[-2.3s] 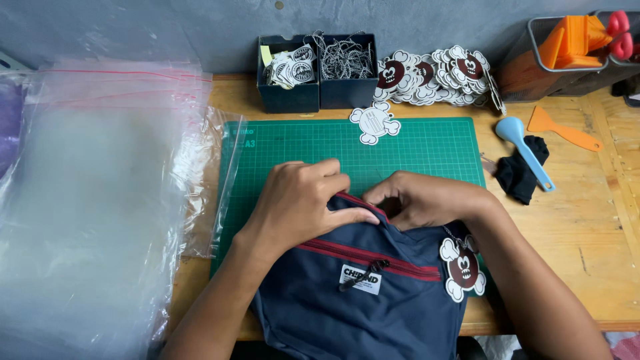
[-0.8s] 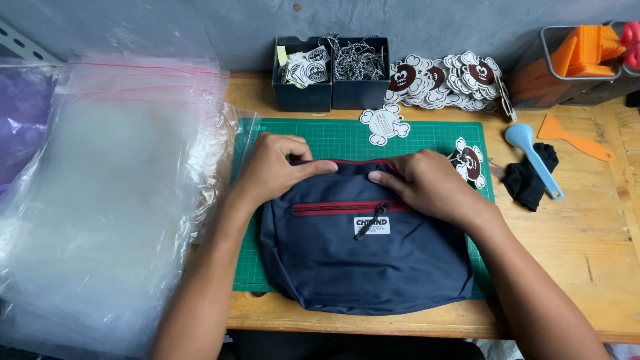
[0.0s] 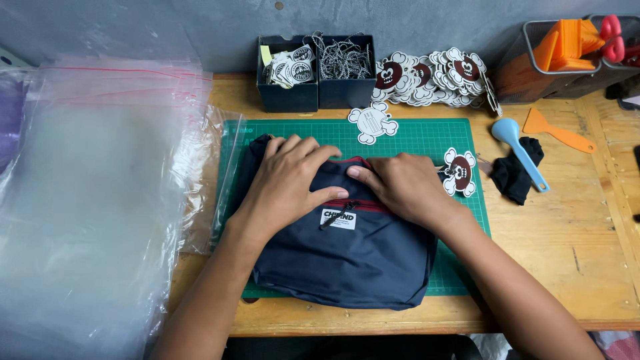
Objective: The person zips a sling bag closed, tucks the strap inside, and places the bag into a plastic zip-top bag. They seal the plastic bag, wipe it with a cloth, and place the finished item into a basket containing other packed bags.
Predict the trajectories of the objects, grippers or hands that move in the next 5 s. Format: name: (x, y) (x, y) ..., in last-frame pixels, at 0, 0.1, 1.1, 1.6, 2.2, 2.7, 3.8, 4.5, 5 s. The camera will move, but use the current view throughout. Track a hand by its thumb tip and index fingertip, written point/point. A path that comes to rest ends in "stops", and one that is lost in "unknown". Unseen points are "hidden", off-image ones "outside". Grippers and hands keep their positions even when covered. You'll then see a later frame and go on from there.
navy sling bag with red zippers: (345, 228) (343, 227) (337, 225) (341, 226) (340, 229) (328, 219) (329, 213) (330, 213) (325, 213)
left hand: (339, 195)/(337, 155) (337, 195)/(339, 146) (378, 242)/(349, 173) (380, 246)/(393, 212) (365, 247)/(374, 209) (329, 230)/(323, 172) (331, 233)/(329, 184) (366, 259)/(348, 183) (364, 257)/(351, 186)
right hand: (352, 171)/(377, 181) (350, 171)/(373, 180) (367, 172)/(384, 162) (382, 178)/(391, 178) (348, 236)/(357, 183) (332, 244)/(352, 178) (326, 250)/(336, 180) (452, 154)/(444, 150) (401, 195)/(397, 177)

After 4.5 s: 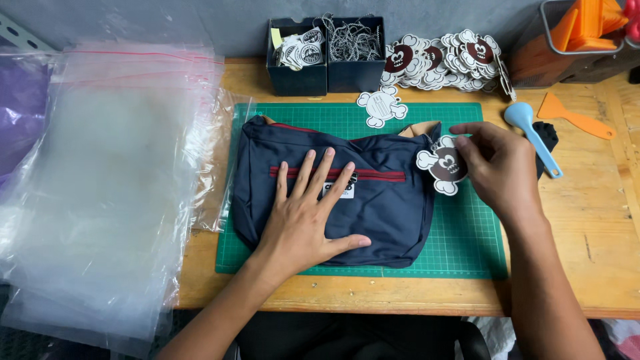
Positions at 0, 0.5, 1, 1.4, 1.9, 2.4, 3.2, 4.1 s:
white skull-shaped tag with printed text: (381, 106) (381, 106) (381, 106) (384, 107) (388, 114) (403, 61) stops
left hand: (369, 241)/(353, 165) (368, 239)/(356, 168) (368, 241)/(355, 167) (369, 236)/(356, 164) (369, 237)/(356, 164) (375, 234)/(364, 161) (312, 198)/(320, 163) (228, 199)/(218, 194)
right hand: (459, 139)/(452, 135) (406, 179)/(403, 160) (364, 121)/(401, 90) (388, 124)/(389, 102) (398, 112)/(390, 76) (426, 50)/(442, 18) (322, 196)/(316, 149) (324, 186)/(318, 153)

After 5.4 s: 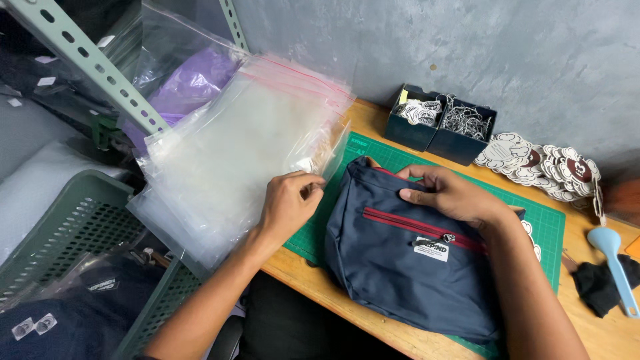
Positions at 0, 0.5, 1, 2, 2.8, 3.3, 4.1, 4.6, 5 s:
navy sling bag with red zippers: (415, 250) (413, 256) (411, 247) (392, 227) (391, 220) (388, 212) (379, 204) (373, 196) (360, 177)
clear plastic zip-top bag: (318, 160) (328, 165) (341, 179) (334, 181) (333, 161) (346, 166) (339, 159) (343, 160) (344, 153)
left hand: (317, 187)/(324, 184) (326, 195)/(337, 180) (323, 224)/(348, 214) (342, 247)/(353, 242) (352, 243)/(364, 227) (390, 260)/(390, 223) (402, 263)/(386, 218) (417, 274)/(391, 218) (375, 241)/(394, 223)
right hand: (394, 194)/(390, 193) (392, 198)/(387, 200) (389, 187)/(380, 177) (392, 167)/(402, 172) (388, 201)/(403, 173) (407, 200)/(422, 203) (403, 184)/(406, 181) (396, 174)/(419, 168) (396, 177)/(419, 171)

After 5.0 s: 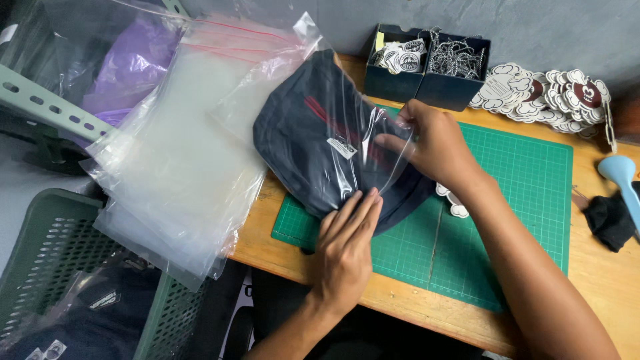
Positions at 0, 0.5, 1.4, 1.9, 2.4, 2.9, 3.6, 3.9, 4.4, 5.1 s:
navy sling bag with red zippers: (338, 148) (323, 142) (320, 139) (323, 135) (302, 135) (295, 127) (323, 131) (351, 136) (352, 143) (353, 152)
clear plastic zip-top bag: (315, 125) (311, 131) (316, 133) (321, 131) (310, 134) (301, 127) (333, 136) (362, 142) (363, 152) (358, 157)
left hand: (364, 224)/(382, 199) (356, 212)/(378, 206) (380, 187)/(391, 175) (413, 158)/(418, 123) (406, 141)/(420, 118) (398, 137)/(408, 126) (440, 154)/(455, 142) (434, 168)/(448, 126) (445, 176)/(450, 127) (453, 198)/(454, 151)
right hand: (379, 141)/(403, 130) (384, 143)/(408, 143) (444, 159)/(441, 136) (434, 159)/(441, 139) (406, 171)/(405, 155) (406, 162)/(398, 147) (429, 150)/(428, 150) (461, 122)/(448, 118) (431, 150)/(456, 116) (461, 145)/(462, 126)

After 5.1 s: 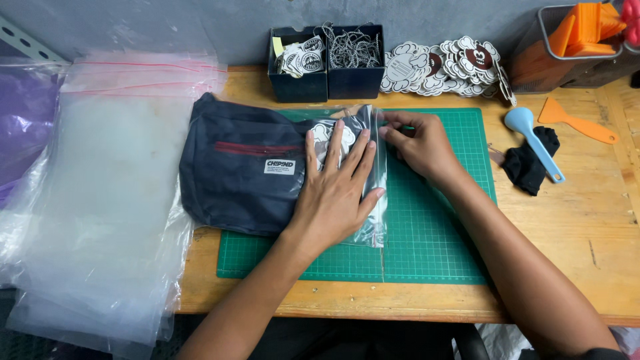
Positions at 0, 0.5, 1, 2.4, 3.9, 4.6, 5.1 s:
navy sling bag with red zippers: (280, 167) (281, 171) (284, 173) (288, 172) (287, 181) stops
clear plastic zip-top bag: (288, 170) (289, 173) (293, 174) (296, 176) (297, 183) stops
small white logo sticker: hidden hidden hidden hidden (327, 53) (302, 53) (325, 121)
left hand: (383, 190)/(373, 144) (385, 189)/(376, 146) (392, 192)/(384, 149) (383, 206)/(385, 163) (265, 109)/(258, 93) (265, 110)/(258, 94) (320, 134)/(321, 131)
right hand: (384, 132)/(380, 113) (382, 131)/(370, 117) (388, 124)/(383, 99) (399, 117)/(394, 121) (309, 53)/(303, 43) (300, 49)/(301, 44) (328, 125)/(330, 101)

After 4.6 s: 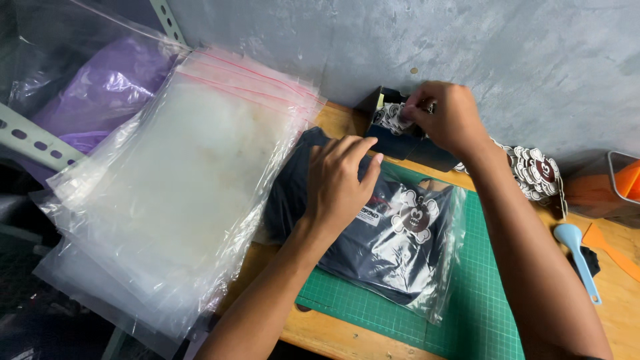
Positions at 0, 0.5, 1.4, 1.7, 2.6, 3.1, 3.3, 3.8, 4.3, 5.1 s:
navy sling bag with red zippers: (360, 220) (360, 220) (358, 215) (353, 212) (349, 216) (349, 213) (350, 212) (353, 214) (365, 218) (365, 218)
clear plastic zip-top bag: (365, 225) (365, 225) (365, 222) (361, 219) (358, 222) (356, 220) (353, 218) (351, 219) (354, 220) (357, 218)
small white logo sticker: (408, 115) (434, 185) (462, 246) (429, 257) hidden hidden hidden hidden (443, 259) (443, 259)
left hand: (381, 156)/(376, 140) (427, 194)/(425, 191) (448, 231)/(456, 216) (445, 229)/(453, 218) (441, 244)/(454, 233) (447, 284)/(451, 271) (446, 287)/(444, 272) (454, 285)/(456, 270) (471, 204)/(476, 192) (471, 206)/(476, 195)
right hand: (409, 112)/(411, 108) (432, 188)/(438, 168) (463, 247)/(460, 234) (436, 263)/(430, 249) (457, 275)/(431, 241) (477, 239)/(473, 231) (474, 212)/(475, 204) (466, 203)/(463, 206) (474, 204)/(473, 206) (478, 198)/(475, 198)

